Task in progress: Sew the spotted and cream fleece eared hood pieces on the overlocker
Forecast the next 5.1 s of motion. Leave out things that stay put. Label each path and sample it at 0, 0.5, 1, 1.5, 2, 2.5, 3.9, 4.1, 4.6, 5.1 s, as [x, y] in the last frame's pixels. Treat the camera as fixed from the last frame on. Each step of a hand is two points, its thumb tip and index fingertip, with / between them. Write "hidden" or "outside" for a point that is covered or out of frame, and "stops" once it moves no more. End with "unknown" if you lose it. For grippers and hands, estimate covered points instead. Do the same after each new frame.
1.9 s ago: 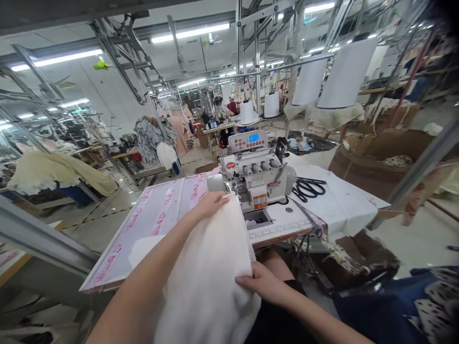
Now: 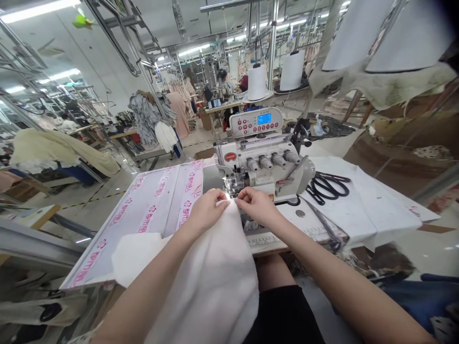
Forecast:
cream and spotted fleece hood: [212, 270] [212, 266] [214, 260] [213, 260] [214, 260] [212, 255] [194, 269] [191, 269] [193, 271] [202, 256]
left hand: [227, 202]/[226, 202] [224, 197]/[225, 196] [223, 193]/[224, 193] [222, 196]/[219, 194] [219, 197]/[216, 201] [217, 188]/[216, 192] [142, 209]/[140, 208] [138, 197]/[138, 194] [169, 237]/[156, 217] [174, 213]/[179, 200]
right hand: [237, 200]/[239, 201] [240, 196]/[240, 200] [241, 193]/[240, 196] [239, 236]/[239, 239] [243, 276]/[247, 285] [245, 258]/[260, 271] outside/[209, 323] outside/[206, 327] outside/[216, 334] outside/[224, 319]

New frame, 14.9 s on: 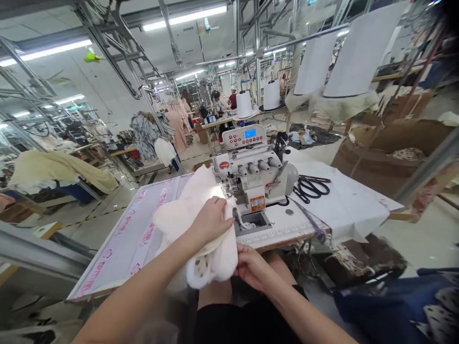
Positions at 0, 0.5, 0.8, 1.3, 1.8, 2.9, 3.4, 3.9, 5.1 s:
cream and spotted fleece hood: [197, 225] [198, 223] [199, 223] [200, 221] [204, 221] [205, 219] [201, 231] [207, 235] [210, 225]
left hand: [232, 219]/[230, 207] [228, 213]/[227, 206] [214, 215]/[227, 205] [227, 209]/[227, 211] [232, 212]/[230, 216] [175, 249]/[179, 248] [210, 279]/[215, 265] unknown
right hand: [232, 262]/[229, 260] [224, 263]/[218, 260] [239, 267]/[234, 250] [230, 236]/[229, 240] [236, 238]/[247, 246] [232, 258]/[229, 258] [218, 267]/[212, 260] [238, 230]/[237, 234] [239, 228]/[250, 238]

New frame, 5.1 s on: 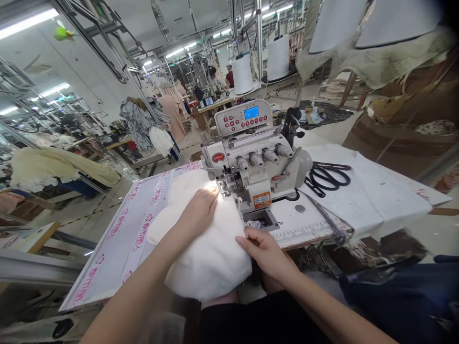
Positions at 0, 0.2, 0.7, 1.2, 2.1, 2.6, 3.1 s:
cream and spotted fleece hood: [202, 234] [202, 234] [204, 232] [197, 227] [174, 262] [127, 305] [139, 299]
left hand: [217, 200]/[222, 199] [216, 194]/[216, 204] [213, 185]/[213, 196] [218, 295]/[223, 271] outside/[192, 314] outside outside
right hand: [239, 238]/[253, 249] [237, 233]/[248, 243] [231, 224]/[240, 232] [229, 277]/[231, 289] outside outside outside

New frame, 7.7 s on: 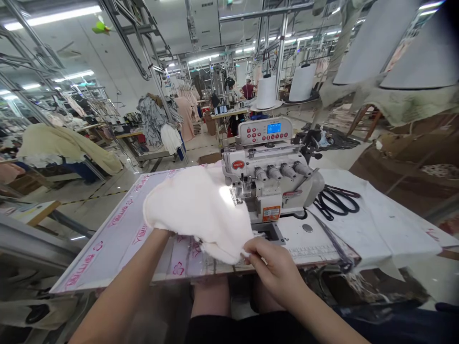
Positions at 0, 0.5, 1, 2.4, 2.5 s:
cream and spotted fleece hood: [199, 208] [193, 196] stops
right hand: [252, 254]/[248, 262] [246, 231]/[245, 237] [247, 221]/[248, 218] [247, 217]/[241, 214] [248, 217]/[243, 217]

